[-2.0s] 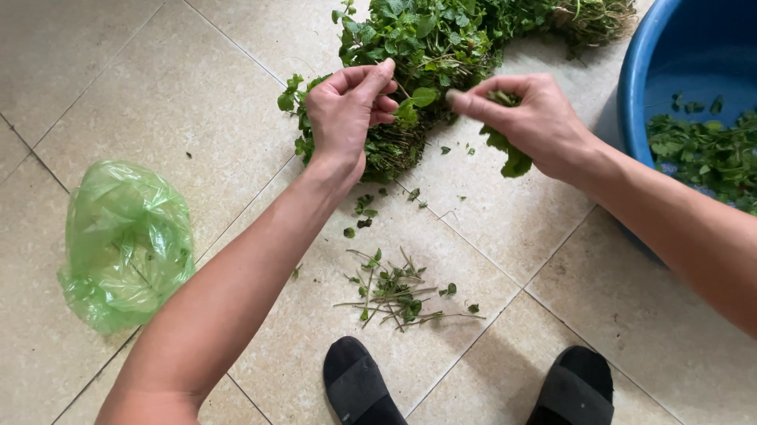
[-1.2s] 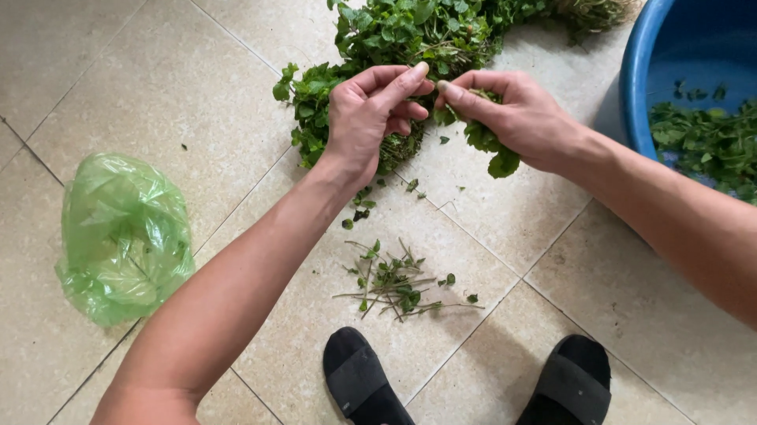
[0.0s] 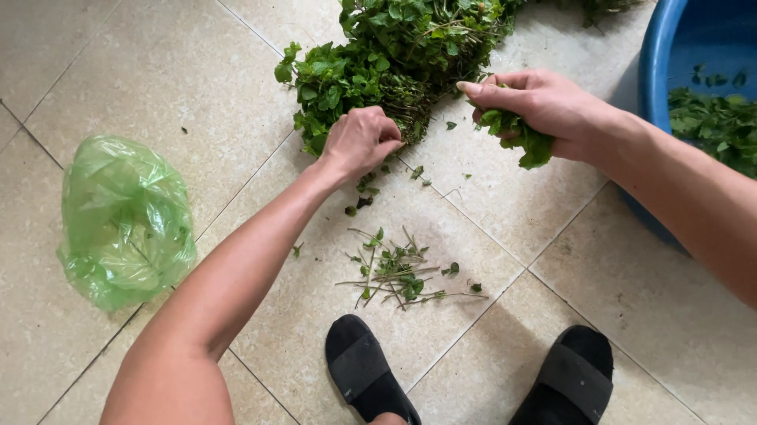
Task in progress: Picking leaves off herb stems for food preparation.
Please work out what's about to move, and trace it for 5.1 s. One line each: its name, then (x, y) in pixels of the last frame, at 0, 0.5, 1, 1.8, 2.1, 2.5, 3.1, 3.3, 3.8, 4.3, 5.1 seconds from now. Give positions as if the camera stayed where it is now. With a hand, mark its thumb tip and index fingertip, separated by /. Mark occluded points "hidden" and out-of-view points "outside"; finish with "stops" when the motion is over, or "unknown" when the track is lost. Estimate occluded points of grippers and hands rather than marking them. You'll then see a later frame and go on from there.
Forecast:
handful of picked herb leaves: (516, 130) (513, 125) (502, 112) (506, 177) (499, 119) (506, 174) (501, 118) (513, 110) (525, 113) (526, 119) (502, 128)
herb sprig: hidden (409, 76) (434, 72) (406, 75) (425, 74) (424, 52) (451, 65) (454, 73) hidden hidden hidden
left hand: (394, 140)/(392, 140) (380, 30)/(381, 31) (410, 34)/(414, 36) (397, 34)/(391, 31) (411, 37)/(405, 36) (401, 29)/(396, 24) (423, 43)/(418, 40) (416, 51)/(414, 40) (386, 140)/(393, 136) (390, 88)/(386, 93) (413, 7)/(415, 17)
right hand: (467, 87)/(479, 113) (469, 87)/(449, 85) (460, 55)/(458, 52) (448, 148)/(454, 160) (453, 75)/(453, 71) (444, 183)/(436, 174) (464, 72)/(451, 86) (480, 63)/(469, 74) (493, 69)/(485, 87) (488, 71)/(483, 97) (447, 84)/(437, 67)

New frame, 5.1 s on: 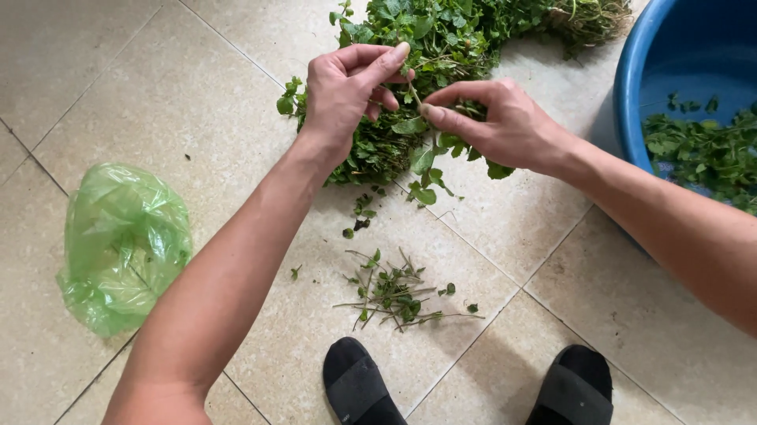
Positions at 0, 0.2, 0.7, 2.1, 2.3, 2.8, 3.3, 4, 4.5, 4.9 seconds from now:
handful of picked herb leaves: (485, 153) (483, 156) (481, 149) (509, 125) (494, 130) (564, 132) hidden hidden hidden hidden
herb sprig: (426, 124) (427, 126) (439, 118) (434, 135) (435, 127) (402, 124) (440, 121) (459, 106) (456, 100) (437, 88)
left hand: (400, 50)/(402, 58) (398, 52)/(397, 60) (427, 86)/(428, 100) (439, 115)/(434, 110) (434, 113)/(434, 109) (397, 100)/(399, 96) (440, 85)/(437, 95) (450, 86)/(450, 88) (439, 61)/(440, 71) (409, 54)/(415, 65)
right hand: (432, 115)/(424, 100) (431, 119)/(431, 114) (444, 101)/(443, 109) (464, 76)/(452, 67) (450, 81)/(437, 79) (509, 104)/(511, 126) (653, 66)/(647, 49) (466, 108)/(465, 111) (492, 93)/(475, 83) (482, 80)/(469, 79)

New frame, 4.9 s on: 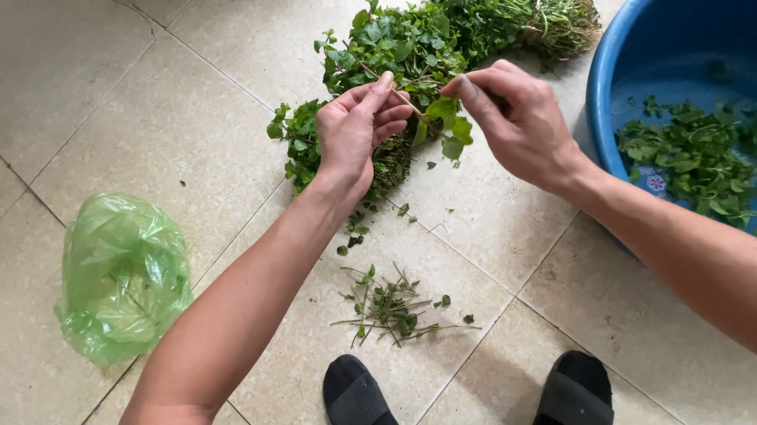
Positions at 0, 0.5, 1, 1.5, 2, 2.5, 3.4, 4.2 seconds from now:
handful of picked herb leaves: hidden hidden hidden (474, 125) (487, 145) (487, 146) hidden (471, 105)
herb sprig: (416, 109) (410, 94) (402, 87) (416, 196) hidden hidden hidden hidden
herb sprig: hidden hidden hidden hidden hidden hidden (408, 138) (418, 125)
left hand: (389, 79)/(395, 89) (373, 69)/(381, 73) (394, 80)/(397, 81) (419, 201)/(421, 206) (359, 166)/(376, 166) (365, 161)/(364, 163) (398, 95)/(396, 96) (397, 92)/(394, 86)
right hand: (456, 101)/(445, 99) (448, 122)/(442, 126) (443, 95)/(439, 92) (463, 91)/(460, 115) (462, 116)/(448, 133) (461, 121)/(449, 138) (410, 121)/(405, 118) (443, 90)/(435, 105)

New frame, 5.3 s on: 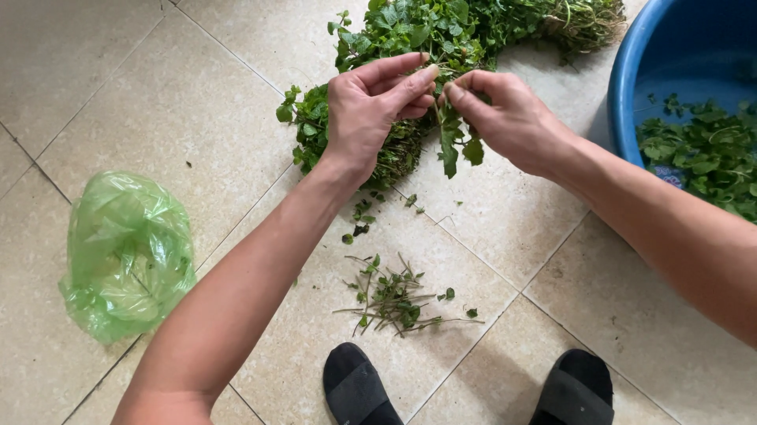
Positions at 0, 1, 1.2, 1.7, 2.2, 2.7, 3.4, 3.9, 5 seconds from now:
handful of picked herb leaves: hidden (472, 123) (472, 121) (475, 116) (479, 108) (489, 117) (501, 129) (500, 135) (465, 125)
herb sprig: (445, 112) (435, 118) (430, 108) (430, 104) (424, 94) (432, 78) hidden hidden hidden
left hand: (425, 77)/(421, 60) (424, 98)/(429, 84) (423, 92)/(420, 81) (423, 87)/(419, 81) (413, 78)/(415, 66) (410, 69)/(404, 66) (393, 146)/(399, 142) (380, 130)/(383, 130) (394, 50)/(395, 53)
right hand: (448, 94)/(444, 110) (440, 117)/(438, 128) (454, 92)/(444, 107) (441, 108)/(441, 111) (453, 96)/(450, 98) (450, 84)/(440, 95) (477, 98)/(462, 115) (477, 109)/(460, 124) (431, 99)/(417, 107)

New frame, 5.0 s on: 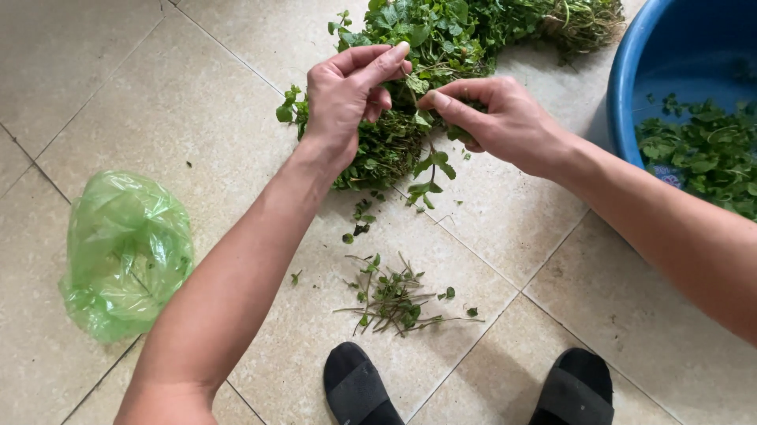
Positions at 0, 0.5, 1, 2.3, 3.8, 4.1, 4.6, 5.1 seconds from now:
handful of picked herb leaves: (466, 128) (475, 117) (478, 114) (493, 101) (504, 123) (506, 124) (467, 124) (468, 121)
herb sprig: (426, 132) (448, 122) (443, 121) (418, 74) hidden hidden hidden hidden
herb sprig: hidden hidden hidden hidden hidden (398, 123) (403, 117) (440, 114)
left hand: (396, 52)/(397, 56) (426, 89)/(434, 89) (429, 84)/(430, 93) (384, 53)/(383, 54) (402, 148)/(404, 149) (396, 117)/(392, 119) (368, 34)/(368, 41) (425, 87)/(428, 81)
right hand: (433, 102)/(419, 110) (446, 100)/(439, 112) (454, 81)/(450, 94) (478, 85)/(469, 99) (483, 88)/(491, 110) (482, 91)/(491, 114) (431, 109)/(422, 105) (438, 104)/(431, 114)

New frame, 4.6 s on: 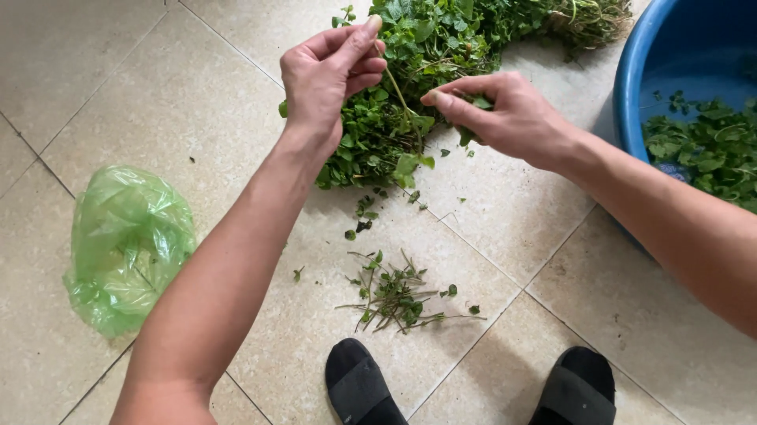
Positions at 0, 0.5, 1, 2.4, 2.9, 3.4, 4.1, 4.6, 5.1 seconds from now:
handful of picked herb leaves: (471, 120) (472, 117) (479, 105) (512, 109) (510, 124) (501, 128) (468, 112) (475, 107) (502, 100)
herb sprig: (406, 113) (443, 110) (435, 114) (378, 260) hidden hidden hidden hidden hidden
herb sprig: hidden hidden hidden hidden hidden (347, 90) (441, 134) (444, 119) (432, 119)
left hand: (372, 29)/(372, 35) (429, 82)/(432, 77) (424, 75)/(419, 68) (388, 255)/(385, 246) (373, 134)/(378, 141) (360, 20)/(356, 21) (406, 40)/(414, 39) (427, 64)/(429, 52) (417, 59)/(412, 53)
right hand: (435, 105)/(425, 101) (442, 100)/(434, 110) (452, 81)/(451, 90) (501, 70)/(488, 87) (485, 81)/(488, 105) (469, 110)/(450, 116) (433, 102)/(426, 113) (446, 93)/(439, 106) (486, 51)/(470, 74)

